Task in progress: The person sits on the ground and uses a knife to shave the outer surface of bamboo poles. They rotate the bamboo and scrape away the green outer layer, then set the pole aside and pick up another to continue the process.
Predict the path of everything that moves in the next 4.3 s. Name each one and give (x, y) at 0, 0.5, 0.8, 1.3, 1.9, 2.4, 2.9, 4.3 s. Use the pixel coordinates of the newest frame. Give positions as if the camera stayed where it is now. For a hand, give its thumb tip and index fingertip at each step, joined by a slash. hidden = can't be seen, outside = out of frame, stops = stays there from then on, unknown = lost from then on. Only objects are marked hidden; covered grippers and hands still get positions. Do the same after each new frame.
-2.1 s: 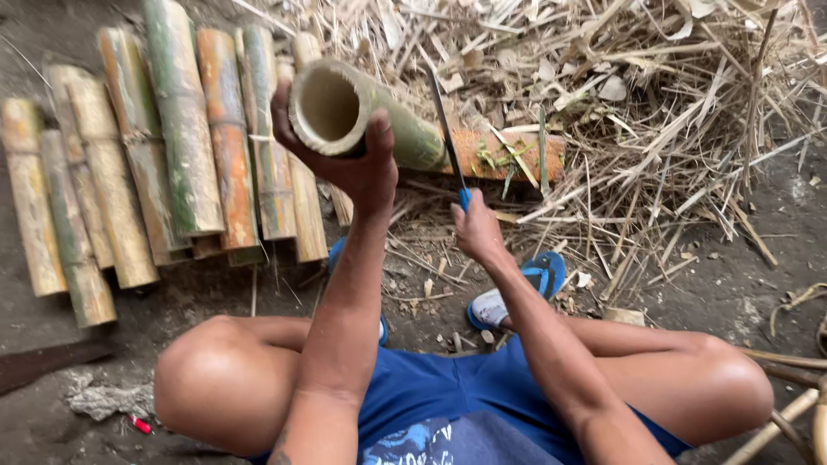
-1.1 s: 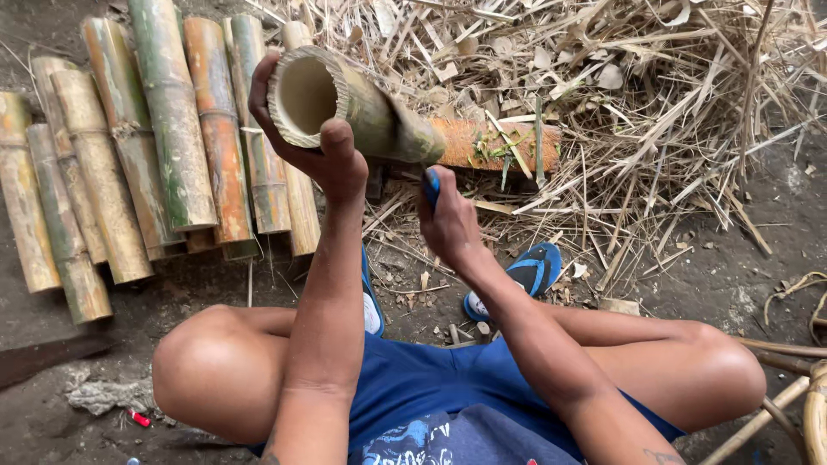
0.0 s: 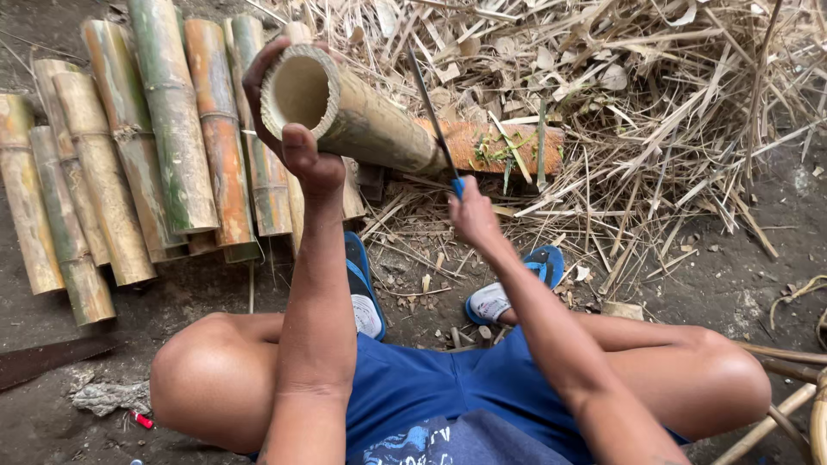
green hollow bamboo pole: (368, 123) (375, 123) (371, 119) (366, 80) (314, 74) (335, 92) (342, 115) (293, 91)
large knife with blue handle: (437, 127) (447, 105) (447, 139) (459, 141) (374, 132) (349, 173) (423, 190) (408, 124)
orange wooden log block: (467, 145) (467, 145) (467, 145) (467, 145) (456, 141) (459, 173) (458, 166) (458, 166)
left hand: (293, 129)/(292, 58) (264, 105)/(295, 50) (272, 103)/(297, 45) (262, 64)/(252, 6) (332, 29)/(289, 1) (343, 48)/(319, 42) (350, 69)/(331, 55) (293, 84)/(231, 71)
right hand: (453, 196)/(463, 187) (460, 194)/(470, 175) (452, 188)/(464, 184) (473, 200)/(485, 192) (408, 173)/(404, 118) (406, 208)/(393, 161) (440, 232)/(449, 209) (429, 196)/(438, 180)

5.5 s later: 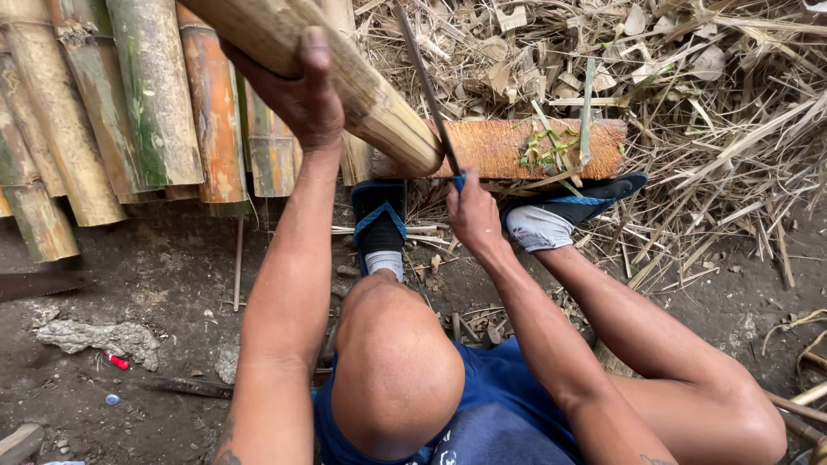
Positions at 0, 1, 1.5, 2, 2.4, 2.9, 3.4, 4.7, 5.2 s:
green hollow bamboo pole: (317, 65) (299, 70) (295, 60) (289, 59) (266, 65) (257, 70) (265, 61) (254, 60) (238, 67)
large knife with blue handle: (433, 106) (438, 129) (432, 115) (439, 131) (451, 112) (446, 107) (450, 102) (445, 99) (438, 104)
left hand: (316, 56)/(224, 24) (312, 80)/(226, 45) (314, 79)/(230, 38) (290, 86)/(222, 45) (294, 90)/(209, 70) (301, 91)/(203, 73) (316, 81)/(212, 65) (297, 94)/(206, 71) (286, 105)/(208, 72)
right hand: (455, 184)/(463, 172) (454, 191)/(463, 182) (453, 184)/(460, 179) (455, 201)/(465, 196) (462, 201)/(476, 185) (456, 193)/(469, 180) (458, 191)/(469, 178) (458, 188)/(471, 181) (455, 196)/(468, 184)

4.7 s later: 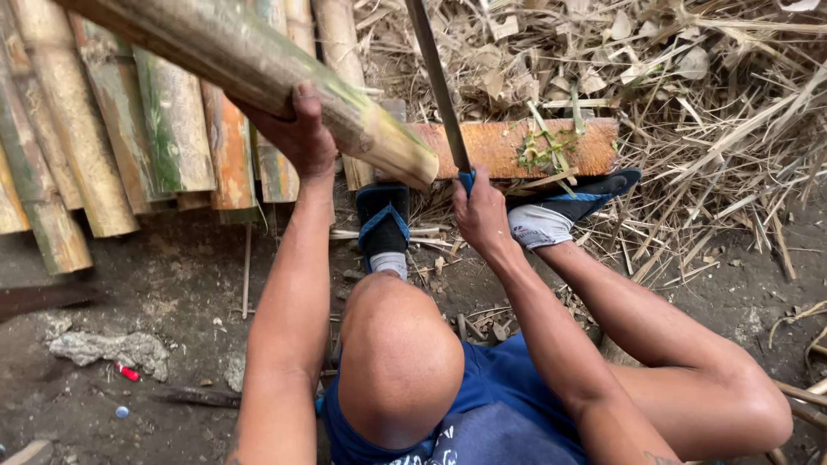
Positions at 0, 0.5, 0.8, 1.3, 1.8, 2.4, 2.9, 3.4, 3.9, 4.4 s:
green hollow bamboo pole: (265, 67) (249, 74) (258, 74) (263, 67) (269, 67) (252, 74) (241, 69) (247, 70) (263, 64) (269, 65)
large knife with blue handle: (443, 101) (437, 106) (430, 136) (443, 110) (440, 103) (432, 109) (437, 122) (439, 129) (436, 109) (427, 130)
left hand: (305, 97)/(220, 79) (295, 108)/(221, 81) (296, 108)/(227, 74) (303, 98)/(222, 80) (311, 95)/(230, 75) (296, 109)/(232, 77) (291, 105)/(218, 84) (304, 103)/(222, 84) (301, 101)/(231, 69) (312, 112)/(246, 70)

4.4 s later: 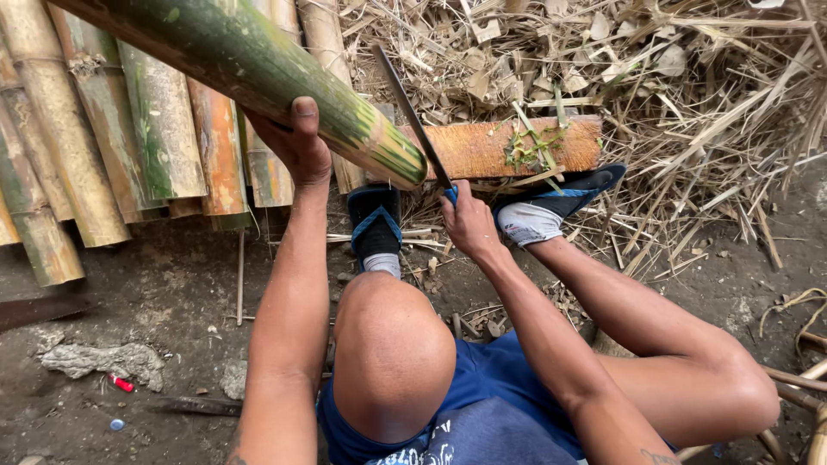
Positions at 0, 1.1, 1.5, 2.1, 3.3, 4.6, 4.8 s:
large knife with blue handle: (417, 129) (452, 99) (458, 97) (452, 102) (448, 114) (439, 121) (457, 100)
left hand: (302, 111)/(237, 73) (300, 95)/(214, 79) (318, 89)/(226, 75) (305, 87)/(218, 67) (305, 100)/(231, 69) (299, 101)/(222, 80) (298, 99)/(221, 78)
right hand: (445, 197)/(455, 187) (454, 179)/(463, 172) (463, 178)/(469, 170) (458, 180)/(467, 176) (462, 181)/(472, 178) (458, 193)/(466, 186) (459, 185)/(466, 179)

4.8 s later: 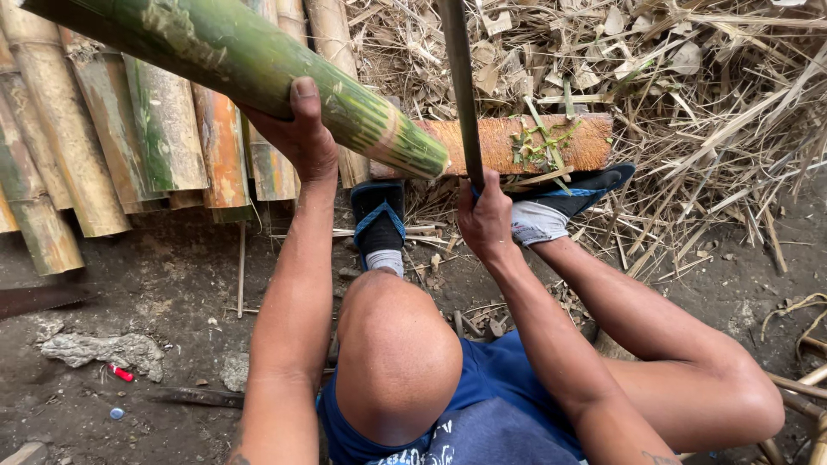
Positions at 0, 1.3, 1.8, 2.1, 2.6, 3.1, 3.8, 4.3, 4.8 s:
green hollow bamboo pole: (252, 62) (259, 63) (277, 59) (275, 54) (261, 62) (259, 62) (274, 58) (285, 62) (277, 55)
large knife with blue handle: (464, 96) (452, 96) (449, 102) (436, 123) (472, 94) (462, 98) (442, 131) (434, 126) (443, 126)
left hand: (301, 93)/(221, 69) (300, 96)/(244, 57) (308, 100)/(259, 49) (311, 103)/(264, 48) (317, 93)/(233, 74) (312, 93)/(229, 68) (312, 88)/(232, 61) (321, 96)/(249, 53) (319, 92)/(246, 52)

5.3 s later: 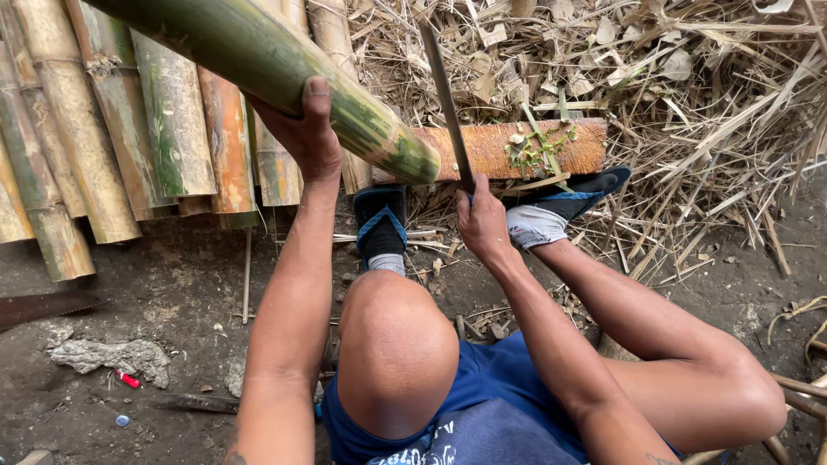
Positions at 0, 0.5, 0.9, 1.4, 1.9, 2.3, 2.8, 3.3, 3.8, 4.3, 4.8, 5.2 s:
green hollow bamboo pole: (271, 62) (275, 61) (259, 71) (263, 70) (269, 69) (265, 67) (259, 66) (262, 72) (274, 73) (246, 77) (254, 75) (254, 75)
large knife with blue handle: (450, 116) (433, 107) (439, 122) (436, 131) (440, 137) (454, 98) (449, 99) (450, 97) (444, 102) (443, 142) (427, 130) (427, 114)
left hand: (315, 94)/(237, 64) (321, 88)/(242, 56) (304, 100)/(234, 66) (305, 101)/(245, 62) (306, 101)/(246, 72) (319, 92)/(238, 76) (318, 98)/(235, 83) (311, 100)/(233, 77) (324, 103)/(247, 73) (296, 107)/(219, 86) (302, 103)/(225, 83) (297, 106)/(226, 82)
right hand: (462, 192)/(471, 182) (452, 177)/(459, 171) (453, 185)/(461, 177) (455, 187)/(462, 182) (452, 200)/(462, 193) (460, 184)/(468, 176) (455, 182)/(464, 177) (456, 182)/(466, 175) (451, 184)/(457, 179) (453, 201)/(463, 195) (449, 190)/(457, 186) (446, 189)/(454, 184)

